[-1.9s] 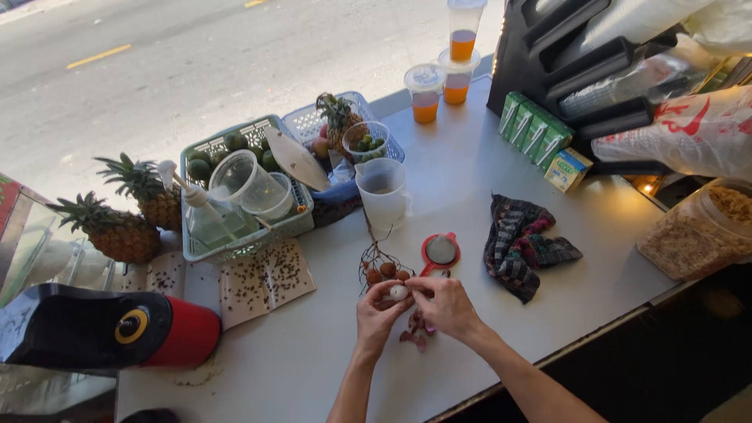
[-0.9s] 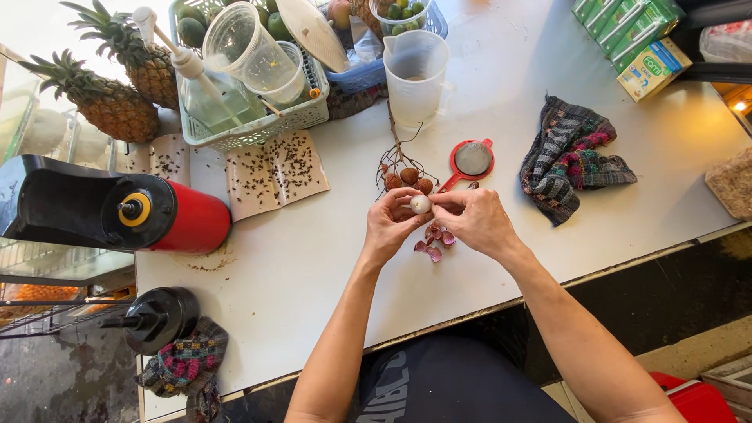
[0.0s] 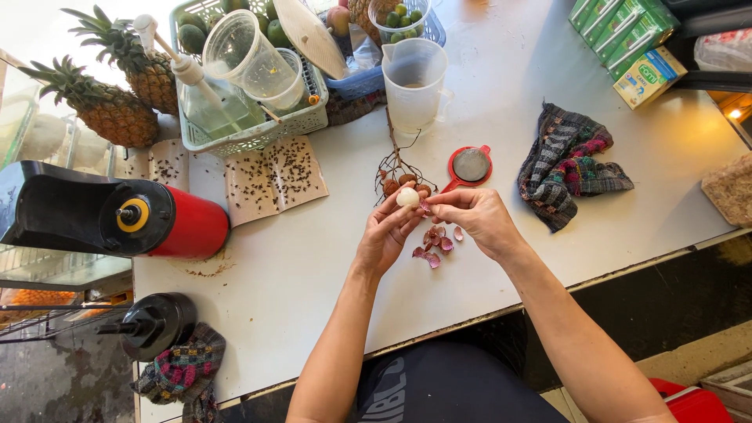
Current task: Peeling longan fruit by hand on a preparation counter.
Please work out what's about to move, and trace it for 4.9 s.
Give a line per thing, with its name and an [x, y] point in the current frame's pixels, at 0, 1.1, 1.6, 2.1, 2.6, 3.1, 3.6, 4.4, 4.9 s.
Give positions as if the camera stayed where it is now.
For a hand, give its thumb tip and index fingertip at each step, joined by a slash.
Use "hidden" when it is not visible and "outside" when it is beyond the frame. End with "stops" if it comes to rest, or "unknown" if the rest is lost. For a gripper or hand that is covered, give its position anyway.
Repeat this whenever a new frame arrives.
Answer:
dark patterned cloth: [565, 165] [565, 165] [565, 165] [565, 165] [565, 165] [565, 165] [562, 168] [486, 190] [497, 189]
right hand: [437, 208]/[430, 202] [453, 207]/[453, 196] [456, 208]/[454, 200] [459, 211]/[456, 203] [463, 207]/[461, 199] [511, 166]/[512, 157] [546, 161]/[553, 173] [484, 193]/[507, 151] [490, 168]/[489, 177]

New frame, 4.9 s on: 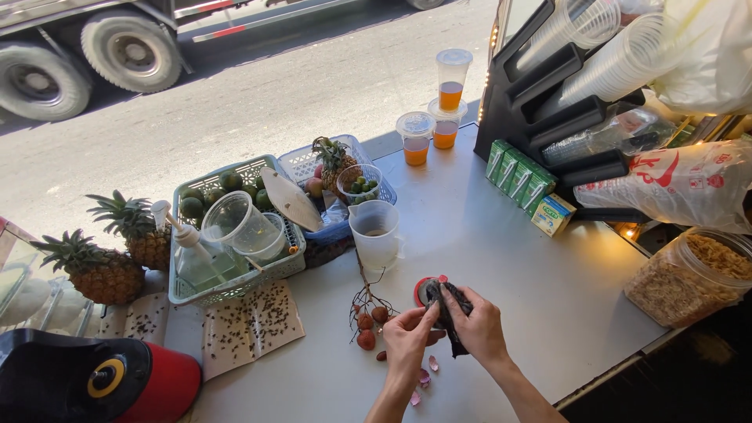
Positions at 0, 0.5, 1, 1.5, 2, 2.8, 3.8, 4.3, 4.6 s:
dark patterned cloth: [450, 310] [487, 289] [486, 296] stops
left hand: [431, 309]/[438, 311] [351, 319]/[362, 322] [356, 324]/[370, 331] [358, 324]/[372, 335] [357, 326]/[369, 337] [369, 323]/[377, 327] [362, 324]/[374, 329] stops
right hand: [444, 293]/[447, 300] [442, 294]/[452, 271] [432, 299]/[442, 276] [428, 301]/[442, 276] [427, 304]/[441, 277] [394, 334]/[399, 311] [393, 339]/[389, 314] stops

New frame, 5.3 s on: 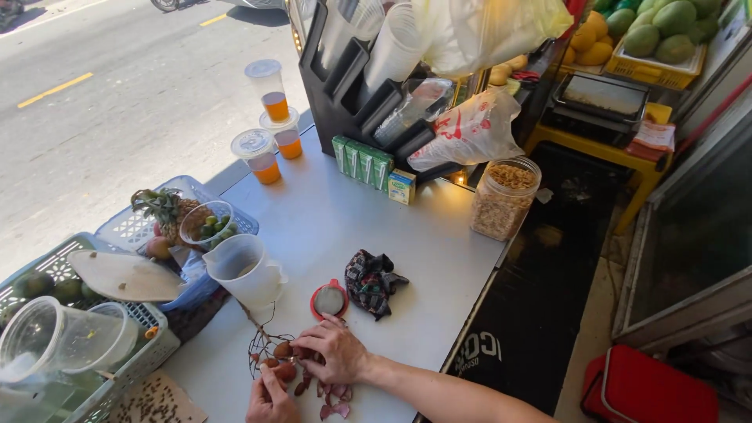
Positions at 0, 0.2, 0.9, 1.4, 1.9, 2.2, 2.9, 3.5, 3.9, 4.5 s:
reddish-brown longan fruit: hidden hidden hidden hidden hidden hidden [298, 352] [290, 367] [289, 378] [291, 381]
right hand: [304, 366]/[295, 345] [304, 366]/[295, 346] [301, 368]/[291, 345] [301, 368]/[290, 345] [300, 367]/[290, 345] [300, 367]/[290, 345] [297, 366]/[287, 343] [278, 378]/[284, 361] [283, 369]/[285, 366] [283, 372]/[290, 370]

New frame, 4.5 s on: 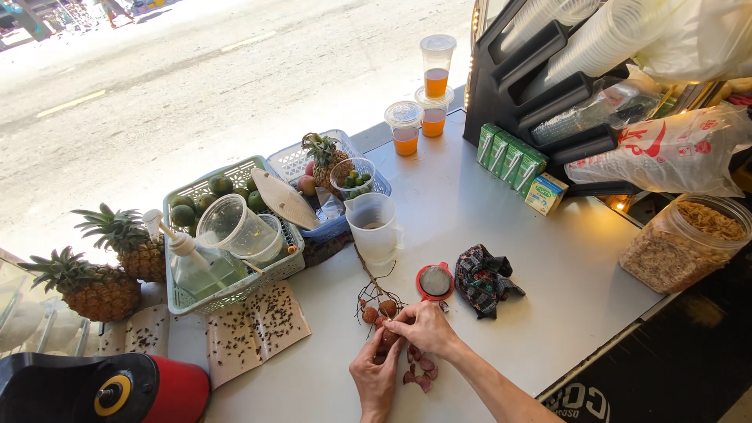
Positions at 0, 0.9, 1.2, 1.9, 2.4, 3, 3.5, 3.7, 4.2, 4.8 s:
reddish-brown longan fruit: [389, 335] [385, 334] [378, 337] [386, 330] [392, 331] [389, 329] [393, 333] [398, 340] [403, 348] [407, 340]
left hand: [398, 341]/[384, 323] [394, 343]/[382, 321] [382, 343]/[374, 323] [376, 331]/[380, 314] [387, 333]/[389, 317] [379, 332]/[384, 317] [377, 328]/[390, 321] [387, 328]/[399, 329] [394, 334]/[405, 342] [398, 336]/[408, 332]
right hand: [388, 324]/[392, 325] [392, 312]/[399, 322] [404, 305]/[407, 312] [393, 324]/[390, 313] [401, 332]/[396, 320] [409, 326]/[404, 317] [410, 328]/[405, 319] [408, 334]/[403, 323] [418, 344]/[406, 336] [423, 335]/[413, 324]

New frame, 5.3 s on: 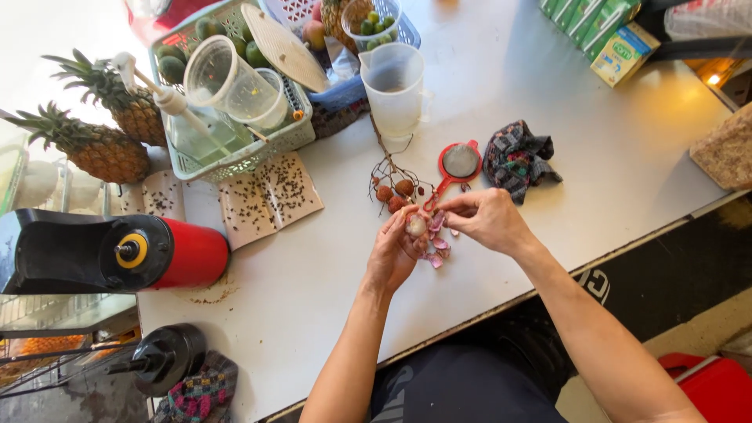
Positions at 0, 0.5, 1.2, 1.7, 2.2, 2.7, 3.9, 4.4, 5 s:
reddish-brown longan fruit: [416, 224] [419, 230] [429, 219] [422, 219] [433, 228] [432, 238] hidden hidden hidden
left hand: [404, 213]/[418, 205] [408, 209]/[425, 222] [417, 213]/[428, 206] [408, 220]/[413, 207] [415, 227]/[425, 211] [418, 231]/[428, 220] unknown
right hand: [446, 216]/[441, 204] [426, 227]/[422, 215] [435, 201]/[435, 203] [434, 210]/[431, 204] [434, 208]/[434, 208] [448, 191]/[451, 193] [448, 203]/[447, 198] [445, 201]/[444, 196] [461, 181]/[463, 173]

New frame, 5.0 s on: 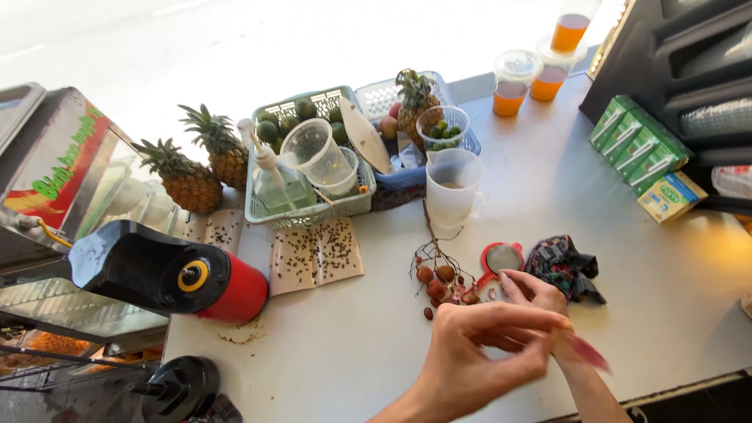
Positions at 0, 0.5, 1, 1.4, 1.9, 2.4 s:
dark patterned cloth: [564, 269] [547, 274] [554, 261] stops
left hand: [542, 346]/[559, 324] [532, 380]/[533, 374] outside/[586, 408] outside/[590, 411] outside/[585, 405] outside/[582, 406]
right hand: [504, 280]/[505, 273] [534, 257]/[553, 237] [545, 241]/[559, 228] [548, 244]/[560, 226] [552, 249]/[559, 227] [553, 251]/[561, 229]

